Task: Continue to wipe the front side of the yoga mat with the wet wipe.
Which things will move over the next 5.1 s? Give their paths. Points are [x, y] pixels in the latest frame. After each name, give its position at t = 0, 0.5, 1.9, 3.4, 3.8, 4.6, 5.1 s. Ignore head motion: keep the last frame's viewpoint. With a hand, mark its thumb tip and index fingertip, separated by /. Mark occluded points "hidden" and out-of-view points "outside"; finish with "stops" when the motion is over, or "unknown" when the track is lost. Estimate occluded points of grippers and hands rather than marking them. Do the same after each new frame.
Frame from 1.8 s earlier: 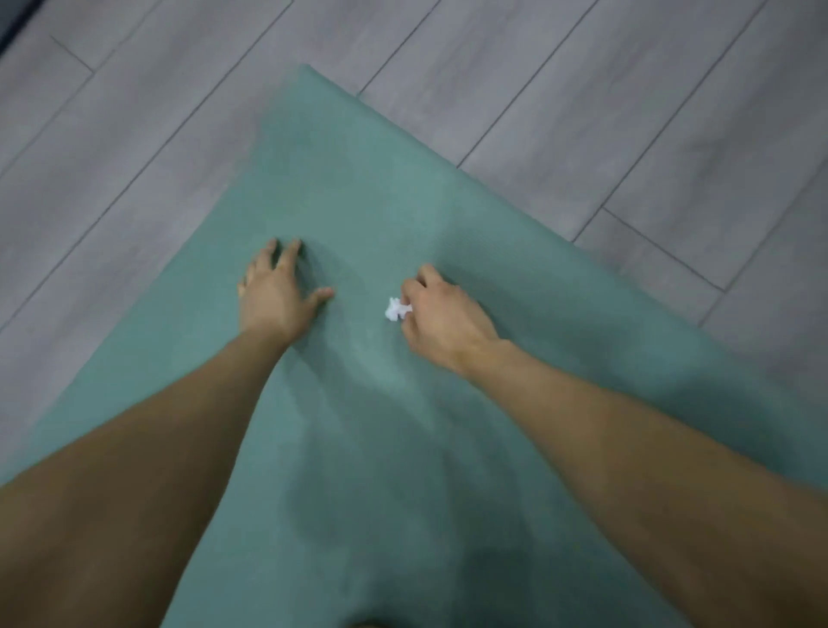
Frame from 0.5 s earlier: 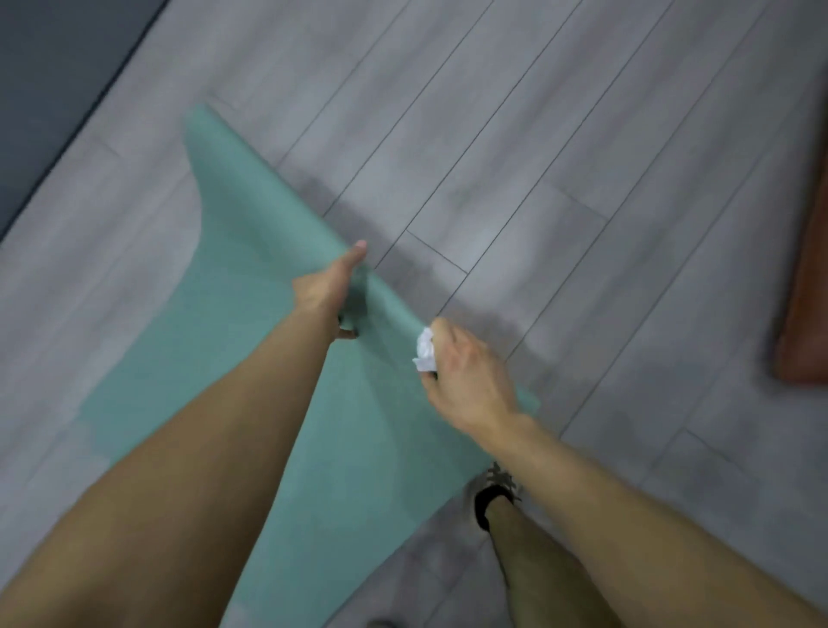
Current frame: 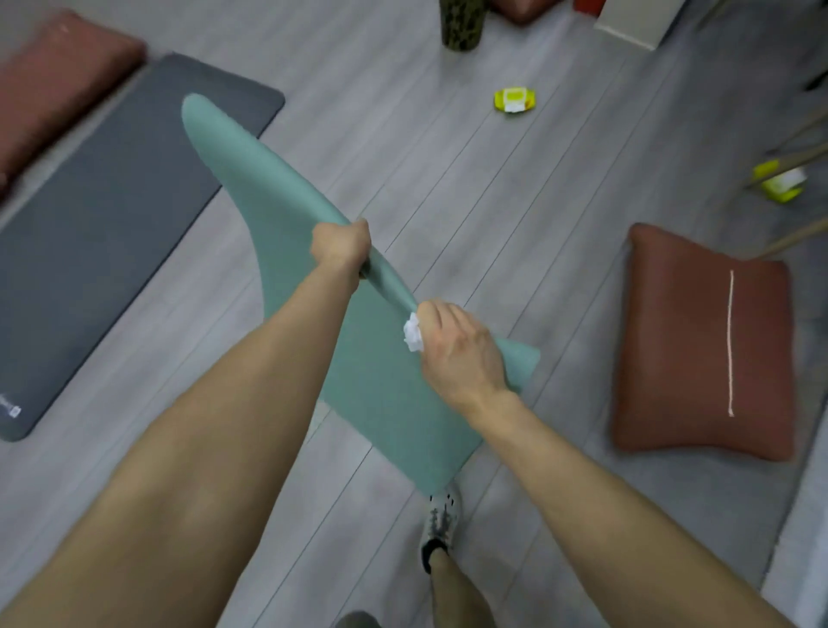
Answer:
green yoga mat: [362, 337] [450, 45] [472, 253] [525, 261] [528, 267] [529, 269] [534, 271]
crumpled white wet wipe: [413, 333] [523, 132] [514, 322] [544, 306] [560, 343] [556, 333] [553, 315]
left hand: [360, 226]/[352, 237] [408, 23]/[398, 39] [471, 343]/[443, 347] [533, 346]/[508, 358] [541, 363]/[514, 378] [539, 364]/[514, 381] [545, 357]/[516, 377]
right hand: [444, 341]/[431, 333] [551, 111]/[541, 117] [516, 319]/[508, 321] [549, 304]/[544, 307] [565, 342]/[562, 342] [561, 331]/[557, 330] [560, 312]/[555, 313]

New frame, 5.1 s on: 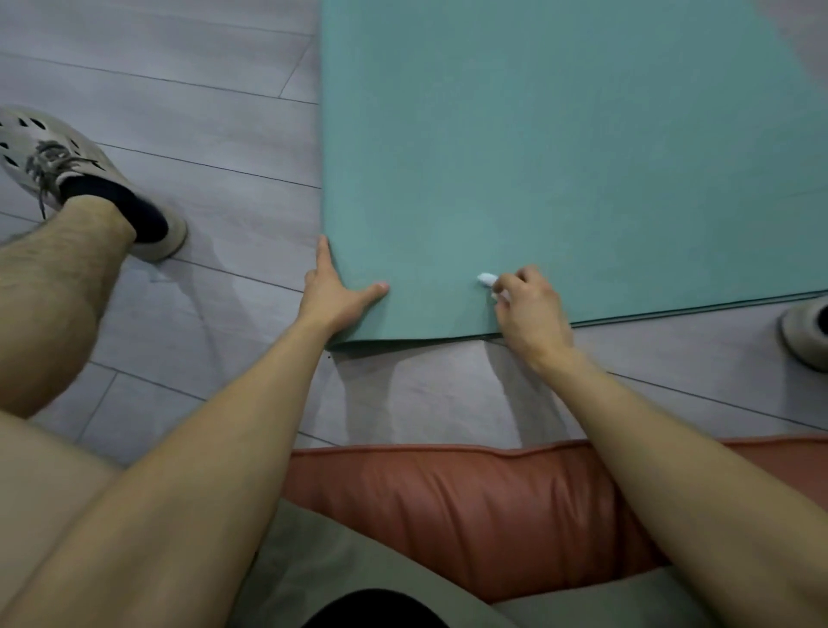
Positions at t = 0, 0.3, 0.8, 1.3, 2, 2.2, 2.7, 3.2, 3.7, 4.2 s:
green yoga mat: [569, 142] [564, 143] [567, 139] [542, 124] [523, 126] [520, 118] [426, 124] [410, 117] [415, 127] [415, 127]
crumpled white wet wipe: [492, 284] [425, 308] [469, 298] [500, 282] [630, 260] [609, 238] [525, 266] [442, 295] [452, 271] [404, 341]
left hand: [384, 284]/[322, 239] [357, 282]/[300, 227] [425, 337]/[424, 266] [356, 285]/[363, 270] [518, 278]/[539, 250] [477, 264]/[495, 245] [373, 271]/[341, 288] [345, 277]/[330, 285] [358, 293]/[343, 259] [357, 312]/[344, 260]
right hand: [506, 296]/[502, 292] [443, 315]/[437, 312] [485, 304]/[481, 304] [511, 282]/[496, 278] [628, 269]/[620, 266] [616, 249]/[613, 222] [528, 269]/[522, 263] [451, 295]/[447, 296] [462, 275]/[456, 276] [410, 345]/[410, 351]

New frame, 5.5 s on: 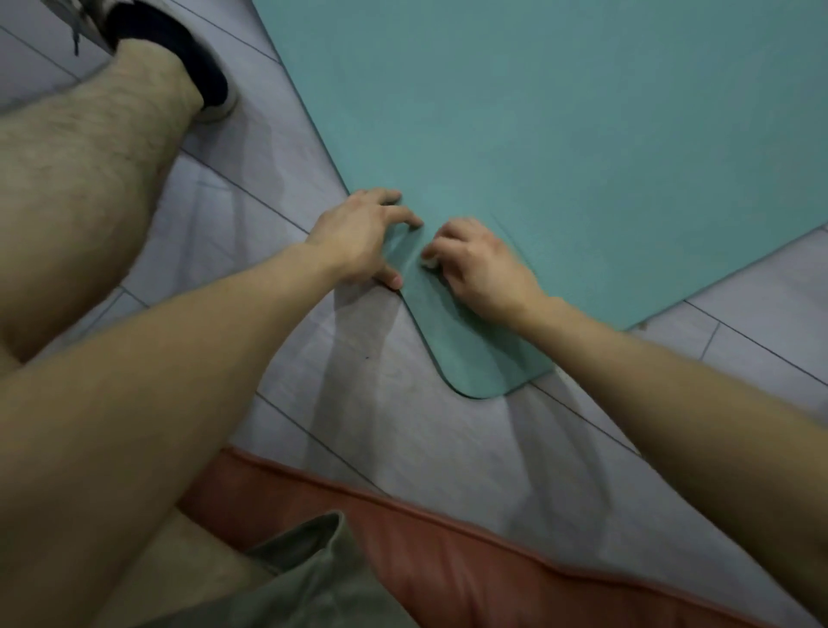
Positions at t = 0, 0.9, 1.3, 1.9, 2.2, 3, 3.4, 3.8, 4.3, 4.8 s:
green yoga mat: [556, 110] [556, 110] [556, 110] [556, 110] [556, 110] [556, 110] [562, 62] [549, 48] [534, 54] [534, 54]
crumpled white wet wipe: [430, 263] [482, 243] [489, 299] [592, 213] [497, 353] [598, 288] [587, 314] [550, 250] [490, 196] [500, 157]
left hand: [407, 289]/[422, 217] [397, 284]/[424, 219] [426, 301]/[422, 226] [435, 320]/[446, 240] [465, 360]/[450, 238] [465, 360]/[455, 249] [482, 379]/[499, 330] [378, 279]/[393, 266] [404, 261]/[383, 168] [408, 261]/[394, 161]
right hand: [446, 260]/[431, 262] [496, 241]/[482, 242] [502, 297]/[492, 297] [600, 221]/[589, 216] [511, 354]/[497, 351] [615, 288]/[616, 284] [605, 314]/[578, 312] [557, 253]/[539, 232] [494, 192]/[487, 191] [504, 161]/[499, 160]

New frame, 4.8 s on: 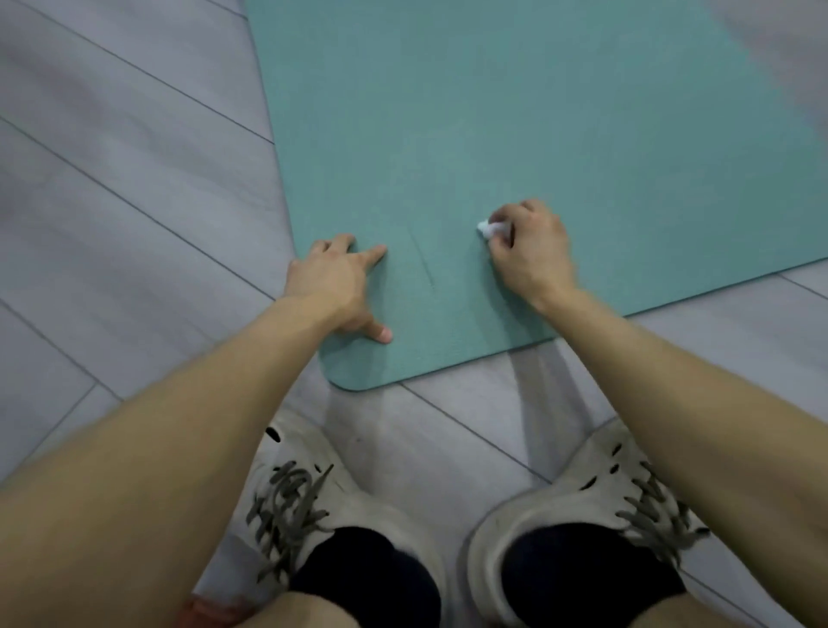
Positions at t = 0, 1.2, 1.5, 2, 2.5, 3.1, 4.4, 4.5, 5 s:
crumpled white wet wipe: [492, 229] [560, 257] [479, 357] [608, 226] [557, 233] [588, 233] [536, 133] [551, 143] [518, 186]
left hand: [402, 340]/[384, 236] [399, 349]/[382, 247] [454, 371]/[450, 247] [461, 373]/[455, 246] [461, 374]/[454, 247] [457, 374]/[452, 250] [419, 174]/[429, 156] [411, 174]/[423, 154] [406, 259]/[424, 177]
right hand: [495, 234]/[490, 231] [569, 258]/[560, 254] [484, 369]/[477, 368] [615, 230]/[611, 221] [570, 233]/[563, 232] [601, 245]/[586, 242] [531, 141]/[534, 135] [543, 149]/[559, 143] [525, 183]/[529, 195]

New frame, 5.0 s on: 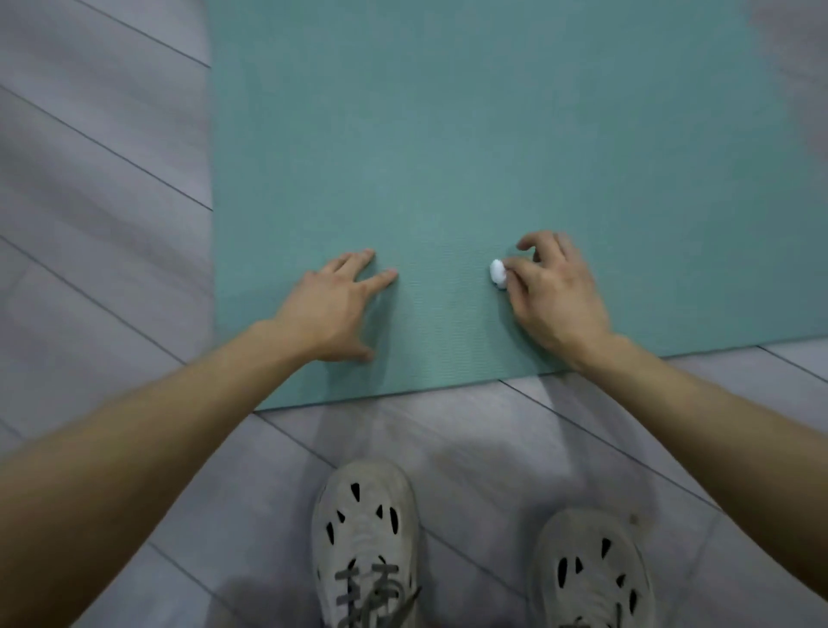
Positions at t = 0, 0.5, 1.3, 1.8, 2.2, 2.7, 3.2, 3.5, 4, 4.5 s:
crumpled white wet wipe: [498, 273] [488, 244] [423, 328] [479, 333] [551, 257] [524, 271] [484, 329] [573, 231] [620, 221] [657, 245]
left hand: [380, 359]/[397, 260] [369, 362]/[399, 255] [370, 361]/[401, 255] [410, 335]/[407, 270] [442, 360]/[465, 266] [440, 354]/[468, 259] [440, 354]/[470, 258] [439, 354]/[469, 258] [437, 358]/[468, 262] [504, 398]/[512, 301]
right hand: [506, 268]/[513, 274] [490, 250]/[491, 243] [434, 336]/[425, 337] [484, 329]/[478, 330] [503, 328]/[509, 332] [533, 269]/[525, 266] [489, 338]/[486, 335] [582, 226]/[582, 229] [633, 218]/[624, 222] [670, 258]/[653, 249]

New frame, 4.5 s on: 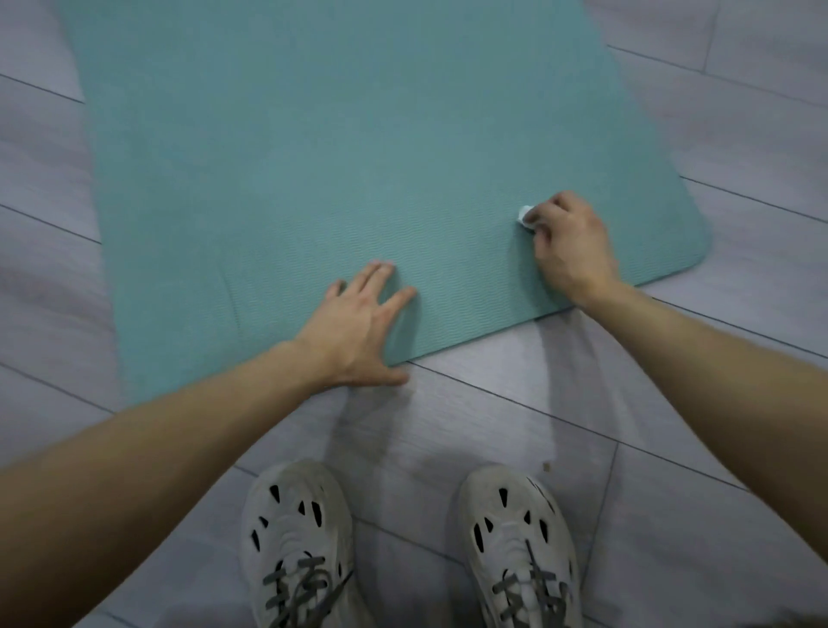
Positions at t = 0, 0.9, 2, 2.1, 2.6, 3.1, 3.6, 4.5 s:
crumpled white wet wipe: [528, 216] [428, 253] [398, 277] [374, 321] [357, 337] [391, 317] [428, 218] [454, 250]
left hand: [411, 379]/[408, 288] [342, 314]/[349, 253] [345, 326]/[352, 250] [346, 326]/[353, 252] [346, 327]/[352, 252] [347, 330]/[352, 260] [370, 285]/[351, 235] [416, 304]/[421, 209]
right hand: [540, 226]/[527, 221] [442, 264]/[423, 263] [404, 279]/[413, 279] [385, 322]/[388, 321] [360, 351]/[359, 345] [400, 340]/[394, 344] [444, 233]/[436, 238] [467, 242]/[470, 245]

